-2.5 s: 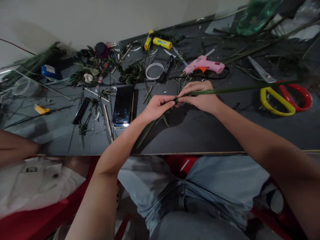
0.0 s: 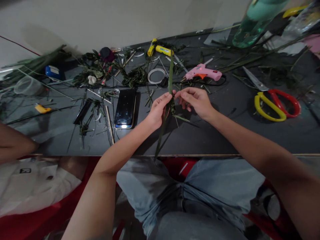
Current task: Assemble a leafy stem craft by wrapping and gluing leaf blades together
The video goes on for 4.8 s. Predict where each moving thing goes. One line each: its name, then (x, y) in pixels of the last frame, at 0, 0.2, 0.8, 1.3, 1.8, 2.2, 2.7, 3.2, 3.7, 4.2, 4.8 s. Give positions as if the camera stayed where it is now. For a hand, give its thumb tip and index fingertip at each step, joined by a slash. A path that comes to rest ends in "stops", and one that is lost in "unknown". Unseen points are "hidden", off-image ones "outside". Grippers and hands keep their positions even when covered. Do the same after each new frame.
green leafy stem craft: (170, 100) (171, 100) (177, 104) (177, 105) (174, 103) (177, 104) (176, 101) stops
left hand: (173, 93)/(177, 93) (172, 93)/(177, 95) (181, 107)/(181, 104) (179, 106)/(179, 104) (175, 102)/(176, 100) (180, 106)/(182, 103) (179, 101)/(178, 97) (176, 99)/(175, 96) (177, 99)/(176, 95) (177, 100)/(177, 96) (177, 102)/(178, 101)
right hand: (179, 94)/(177, 99) (172, 103)/(175, 106) (174, 104)/(178, 102) (188, 86)/(183, 76) (193, 81)/(192, 81) (192, 69)/(193, 81) (174, 92)/(176, 93) (179, 101)/(173, 98) (184, 79)/(182, 80) (174, 94)/(178, 97) (174, 88)/(179, 90)

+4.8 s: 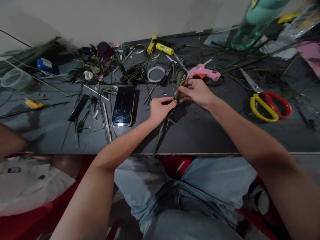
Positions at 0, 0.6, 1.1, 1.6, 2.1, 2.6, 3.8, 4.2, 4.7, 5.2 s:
green leafy stem craft: (176, 99) (174, 100) (175, 99) (174, 98) (173, 99) (174, 99) (178, 99) (180, 100) (173, 90) (176, 93)
left hand: (177, 101)/(178, 100) (175, 100)/(174, 101) (176, 101)/(175, 103) (175, 101)/(175, 101) (174, 101)/(175, 102) (174, 101)/(174, 104) (176, 107)/(178, 99) (176, 106)/(179, 98) (169, 95)/(171, 88) (174, 99)/(176, 90)
right hand: (175, 86)/(179, 89) (176, 99)/(177, 94) (174, 92)/(179, 93) (174, 95)/(175, 94) (172, 100)/(177, 100) (175, 94)/(178, 92) (181, 75)/(188, 67) (181, 80)/(184, 76) (176, 104)/(177, 97) (177, 97)/(175, 80)

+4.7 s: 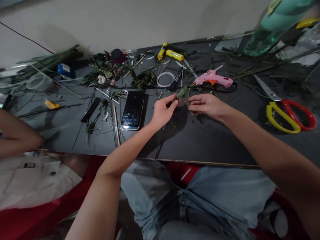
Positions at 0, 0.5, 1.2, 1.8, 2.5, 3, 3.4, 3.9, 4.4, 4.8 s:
green leafy stem craft: (182, 96) (186, 99) (176, 97) (190, 100) (190, 101) (189, 100) (191, 100) (192, 102) (192, 99) (191, 99)
left hand: (178, 101)/(180, 94) (183, 105)/(186, 96) (173, 96)/(169, 87) (187, 101)/(185, 92) (190, 101)/(194, 100) (189, 100)/(191, 91) (189, 102)/(192, 93) (190, 104)/(194, 98) (188, 101)/(189, 92) (191, 104)/(193, 92)
right hand: (185, 110)/(186, 103) (187, 103)/(185, 86) (188, 121)/(187, 113) (192, 94)/(192, 95) unknown

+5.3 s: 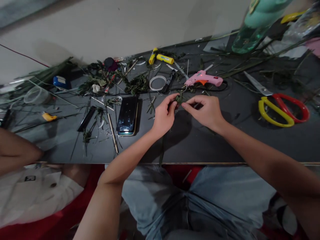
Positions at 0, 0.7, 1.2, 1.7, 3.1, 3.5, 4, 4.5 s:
green leafy stem craft: (179, 101) (180, 102) (179, 101) (176, 104) (177, 108) (177, 106) (181, 104) (180, 107)
left hand: (177, 101)/(179, 94) (179, 103)/(181, 96) (178, 103)/(181, 97) (173, 99)/(176, 95) (178, 102)/(177, 100) (176, 102)/(176, 101) (181, 102)/(183, 99) (183, 103)/(181, 103)
right hand: (182, 104)/(183, 109) (180, 101)/(180, 102) (177, 105)/(181, 105) (178, 110)/(184, 113) (180, 109)/(186, 113) (179, 109)/(185, 114) (181, 103)/(182, 107) (180, 106)/(183, 108)

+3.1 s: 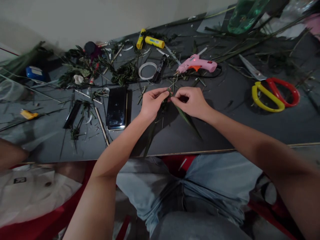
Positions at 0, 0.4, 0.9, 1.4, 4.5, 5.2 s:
green leafy stem craft: (169, 97) (169, 96) (172, 93) (173, 97) (190, 99) (183, 100)
left hand: (170, 91)/(169, 89) (168, 91)/(168, 90) (172, 91)/(175, 88) (174, 92)/(173, 92) (171, 95)/(171, 88) (183, 99)/(179, 95)
right hand: (172, 99)/(179, 103) (171, 99)/(178, 104) (173, 93)/(174, 96) (172, 95)/(175, 97) (186, 86)/(186, 91) (182, 75)/(178, 73)

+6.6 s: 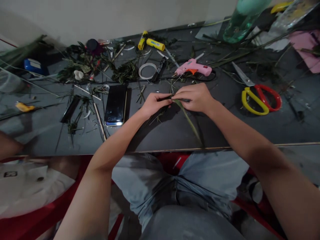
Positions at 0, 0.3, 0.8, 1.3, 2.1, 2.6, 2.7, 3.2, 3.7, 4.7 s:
right hand: (174, 102)/(172, 101) (173, 96)/(176, 96) (170, 96)/(177, 97) (171, 90)/(178, 96) (172, 93)/(170, 94) (171, 95)/(170, 97) (172, 96)/(171, 97) (173, 94)/(172, 95) (173, 97)/(171, 98) (168, 97)/(172, 96)

